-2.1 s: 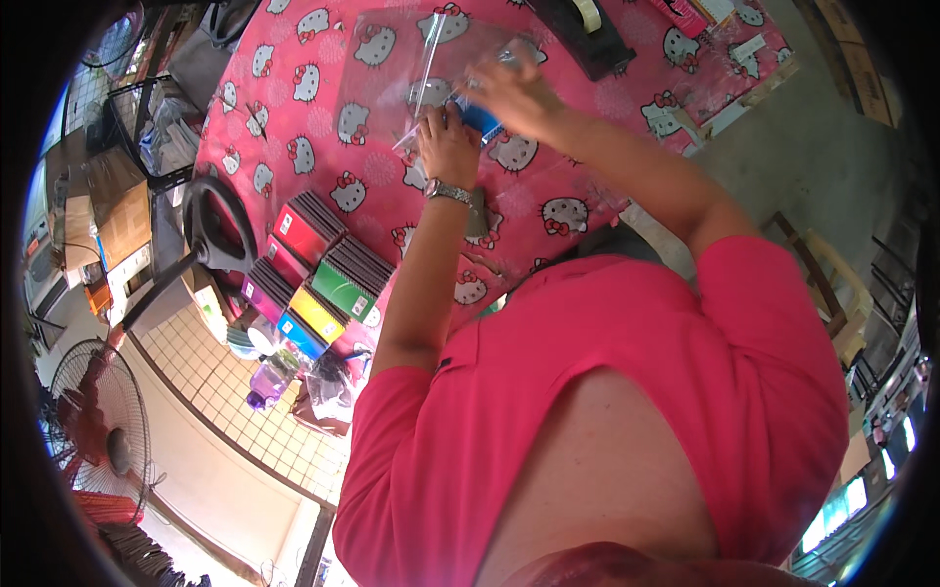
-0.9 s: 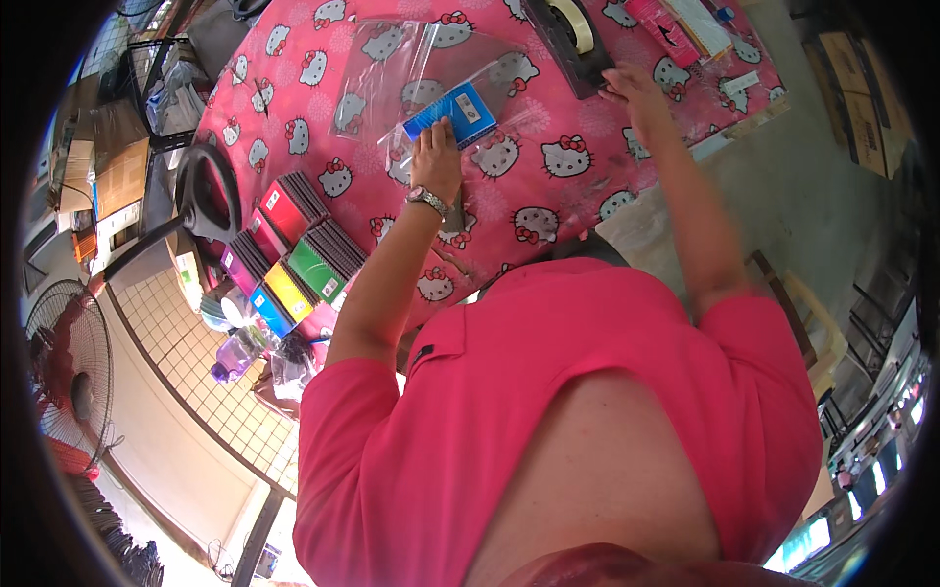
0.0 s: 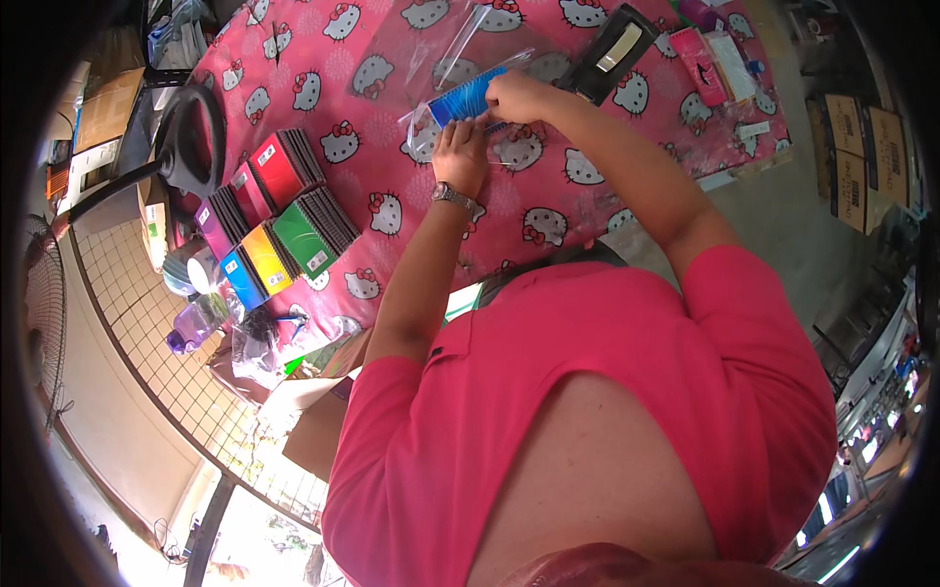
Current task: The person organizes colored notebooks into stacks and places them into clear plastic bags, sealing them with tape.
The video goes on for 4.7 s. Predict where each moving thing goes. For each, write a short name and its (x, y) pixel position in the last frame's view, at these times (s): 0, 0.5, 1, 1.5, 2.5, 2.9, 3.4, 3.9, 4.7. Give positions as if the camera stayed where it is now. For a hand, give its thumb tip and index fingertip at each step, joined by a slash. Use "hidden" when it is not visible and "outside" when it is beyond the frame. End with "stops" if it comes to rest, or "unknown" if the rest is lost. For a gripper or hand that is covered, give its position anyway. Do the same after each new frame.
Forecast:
plastic-wrapped notebook stack with blue cover: (468, 100) (479, 102) (480, 108) (473, 106) (496, 99) (519, 108) (515, 107) (524, 111) (523, 101)
left hand: (484, 137)/(480, 124) (485, 146)/(479, 121) (455, 103)/(455, 84) (496, 160)/(485, 116) (467, 61)/(464, 84) (452, 85)/(479, 88) (495, 101)/(504, 87) (501, 121)/(514, 94) (516, 110)/(501, 94)
right hand: (485, 122)/(501, 111) (532, 117)/(558, 114) (572, 88)/(587, 81) (630, 112)/(626, 112) (540, 95)/(511, 110) (572, 88)/(551, 80) (537, 103)/(520, 72) (551, 122)/(544, 105) (633, 101)/(631, 102)

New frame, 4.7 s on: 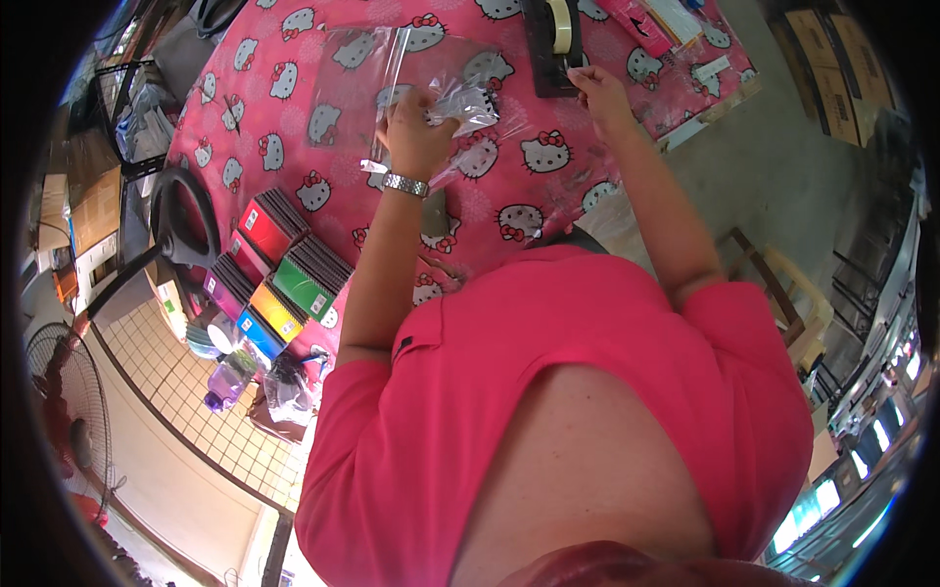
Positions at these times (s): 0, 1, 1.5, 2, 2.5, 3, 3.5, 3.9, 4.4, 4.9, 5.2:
plastic-wrapped notebook stack with blue cover: (461, 110) (442, 125) (444, 138) hidden hidden hidden hidden (458, 145) (446, 128) (453, 123) (455, 124)
left hand: (456, 122)/(439, 110) (430, 135)/(412, 127) (431, 165)/(408, 122) (403, 135)/(407, 112) (444, 120)/(450, 105) (452, 163)/(453, 122) (425, 129)/(429, 104) (439, 152)/(448, 128) (446, 131)/(437, 124) (448, 124)/(436, 105) (447, 130)/(439, 107)
right hand: (573, 76)/(573, 76) (433, 125)/(411, 90) (469, 154)/(452, 97) (499, 114)/(484, 90) (475, 119)/(463, 104) (490, 130)/(467, 100) (476, 114)/(460, 97) (489, 148)/(475, 131) (463, 117)/(471, 112) (573, 79)/(570, 82) (570, 125)/(564, 132)

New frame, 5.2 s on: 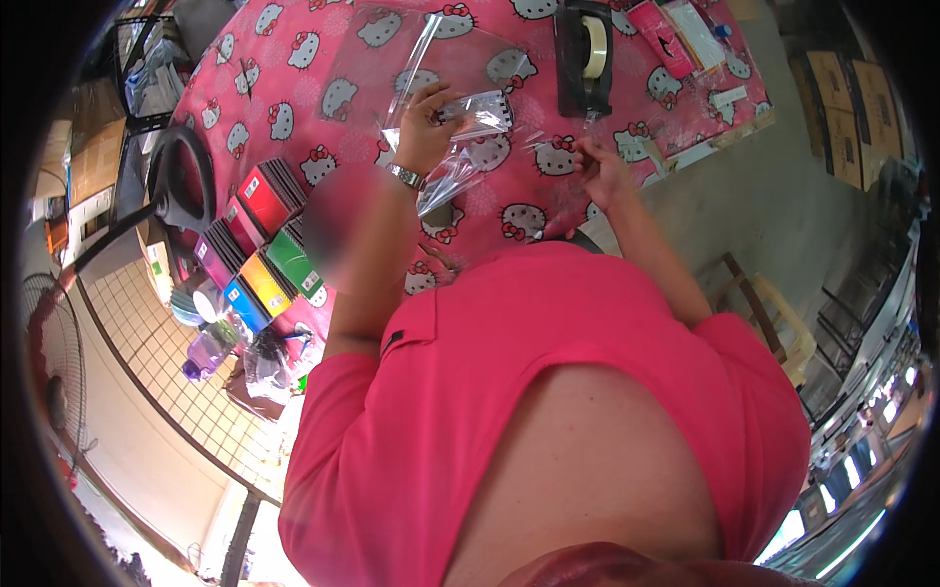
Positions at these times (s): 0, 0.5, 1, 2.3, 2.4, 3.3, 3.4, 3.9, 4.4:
plastic-wrapped notebook stack with blue cover: (474, 114) (481, 114) (481, 118) (282, 379) (309, 437) hidden hidden hidden hidden
clear plastic sheet: hidden hidden hidden (477, 126) (480, 120) (442, 126) (428, 121) (418, 116) (383, 86)
left hand: (465, 119)/(461, 96) (472, 118)/(463, 98) (473, 119)/(469, 101) (304, 371)/(258, 391) (320, 428)/(289, 441) (453, 143)/(411, 114) (427, 142)/(379, 123) (440, 144)/(406, 124) (415, 134)/(366, 113)
right hand: (586, 132)/(579, 138) (467, 110)/(483, 85) (481, 45)/(496, 21) (510, 137)/(477, 112) (517, 137)/(483, 110) (502, 136)/(459, 107) (502, 137)/(458, 109) (454, 72)/(438, 47) (408, 97)/(377, 82)

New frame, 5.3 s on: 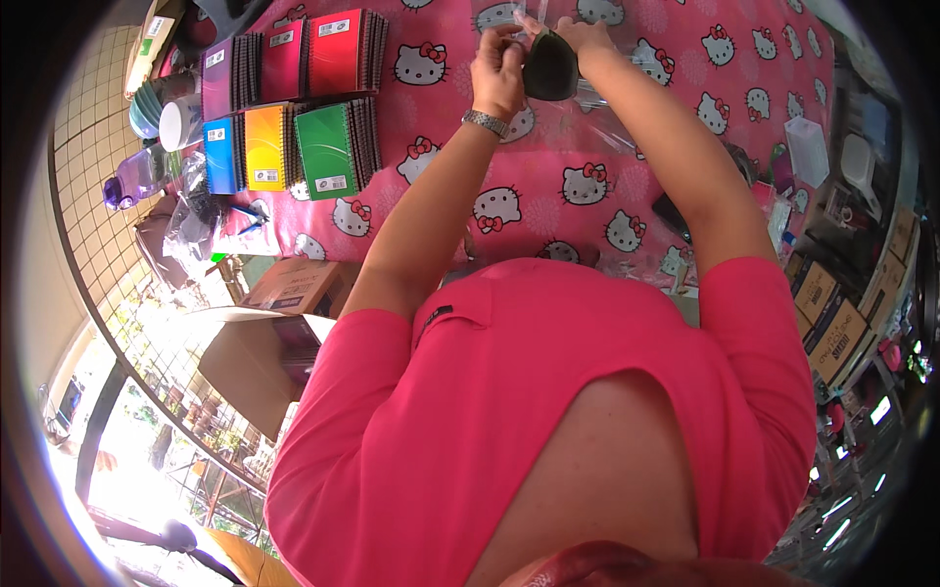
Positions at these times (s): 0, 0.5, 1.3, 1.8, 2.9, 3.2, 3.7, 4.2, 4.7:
dark flat stone: (549, 68) (585, 133) (613, 89) (606, 86) (508, 112) (479, 122) (488, 125) stops
clear plastic sheet: (532, 26) (522, 55) (558, 70) (550, 77) (551, 86) stops
stack of assorted spiral notebooks: hidden hidden hidden hidden hidden hidden (337, 50) (277, 62) (340, 43)
left hand: (527, 45)/(521, 26) (509, 143)/(497, 134) (572, 92)/(556, 69) (512, 109)/(505, 47) (478, 114)/(490, 38) (454, 81)/(473, 21) (208, 74)/(191, 79) (236, 71)/(212, 69) (241, 66)/(214, 62)
right hand: (538, 53)/(519, 16) (537, 79)/(526, 9) (587, 101)/(590, 87) (586, 99)/(612, 68) (498, 142)/(503, 106) (483, 178)/(481, 128) (341, 26)/(357, 4) (281, 32)/(289, 18) (337, 49)/(380, 22)

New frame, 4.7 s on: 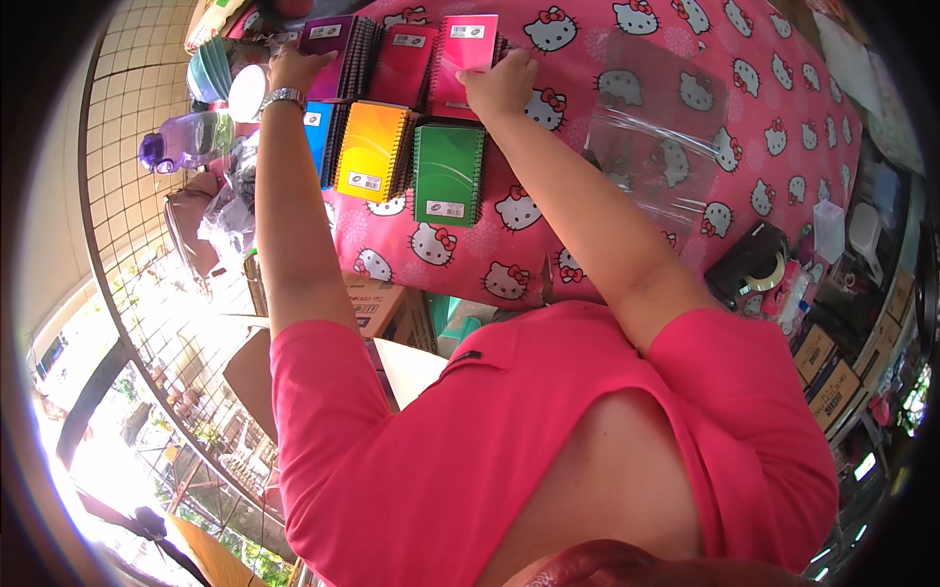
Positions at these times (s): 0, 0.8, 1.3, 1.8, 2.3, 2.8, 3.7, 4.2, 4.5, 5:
clear plastic sheet: (654, 176) (654, 176) (654, 176) (654, 176) (654, 176) (654, 176) (654, 176) (654, 176) (654, 176) (678, 175)
stack of assorted spiral notebooks: (464, 65) (313, 60) (427, 231) (439, 267) (451, 283) (447, 268) (601, 251) (592, 241) (593, 243) (675, 228)
green spiral notebook: (448, 173) (448, 173) (475, 151) (412, 276) (451, 281) (440, 260) hidden hidden hidden hidden
yellow spiral notebook: (372, 150) (372, 150) (372, 150) (369, 142) (423, 296) (419, 260) hidden hidden hidden hidden
blue spiral notebook: (319, 138) (319, 138) (319, 138) (319, 138) (319, 138) (305, 162) hidden hidden hidden hidden
left hand: (335, 53)/(302, 40) (266, 57)/(276, 40) (361, 245)/(392, 214) (411, 287)/(412, 259) (343, 299)/(383, 240) (415, 296)/(422, 249) (592, 277)/(599, 216) (593, 259)/(599, 213) (587, 258)/(594, 215) (630, 207)/(642, 170)
right hand: (460, 69)/(508, 56) (292, 33)/(314, 9) (463, 132)/(479, 91) (385, 122)/(398, 87) (371, 296)/(353, 311) (327, 138)/(328, 130) (616, 266)/(639, 225) (601, 261)/(633, 227) (607, 275)/(636, 228) (704, 247)/(701, 224)

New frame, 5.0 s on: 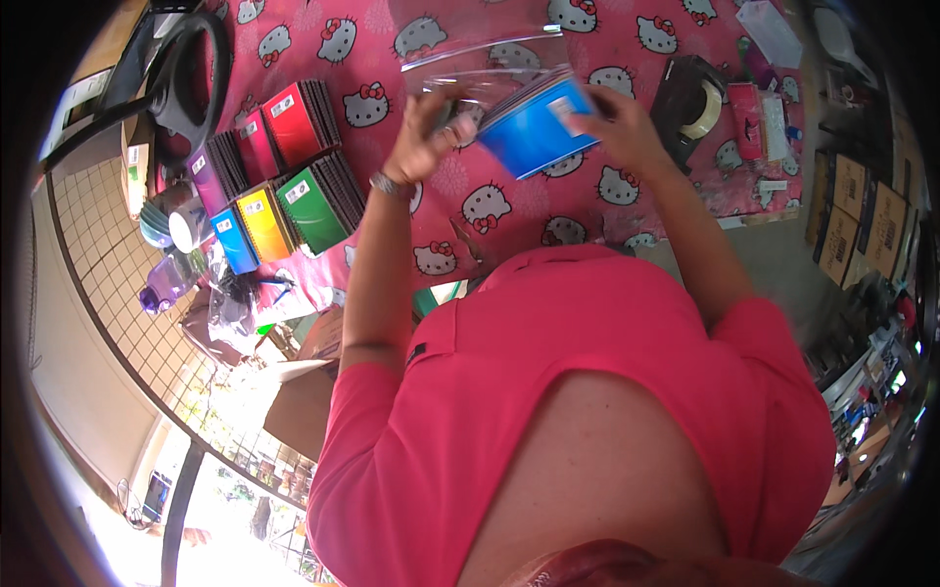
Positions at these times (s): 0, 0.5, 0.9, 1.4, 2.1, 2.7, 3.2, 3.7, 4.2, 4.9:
dark flat stone: (444, 136) (444, 136) (444, 136) (394, 123) (398, 131) stops
clear plastic sheet: (492, 76) (504, 57) (502, 87) (530, 123) (512, 161) (506, 165) (503, 167) (527, 150) (526, 122) (547, 132)
stack of assorted spiral notebooks: (538, 126) (604, 111) (566, 110) (567, 139) (541, 136) (545, 138) (539, 141) (544, 141) (538, 138) (547, 137)
left hand: (480, 136)/(470, 95) (490, 44)/(502, 57) (472, 60)/(460, 48) (428, 140)/(412, 111) (503, 223)/(514, 189) (507, 222)/(508, 205) (485, 160)/(488, 167) (558, 214)/(559, 174) (569, 199)/(566, 156) (511, 120)/(525, 97)
right hand: (569, 126)/(567, 103) (653, 117)/(634, 108) (610, 111)/(590, 108) (608, 137)/(592, 134) (577, 129)/(566, 131) (577, 139)/(604, 111) (557, 148)/(563, 139) (568, 136)/(566, 133) (576, 83)/(564, 53) (553, 147)/(547, 144)

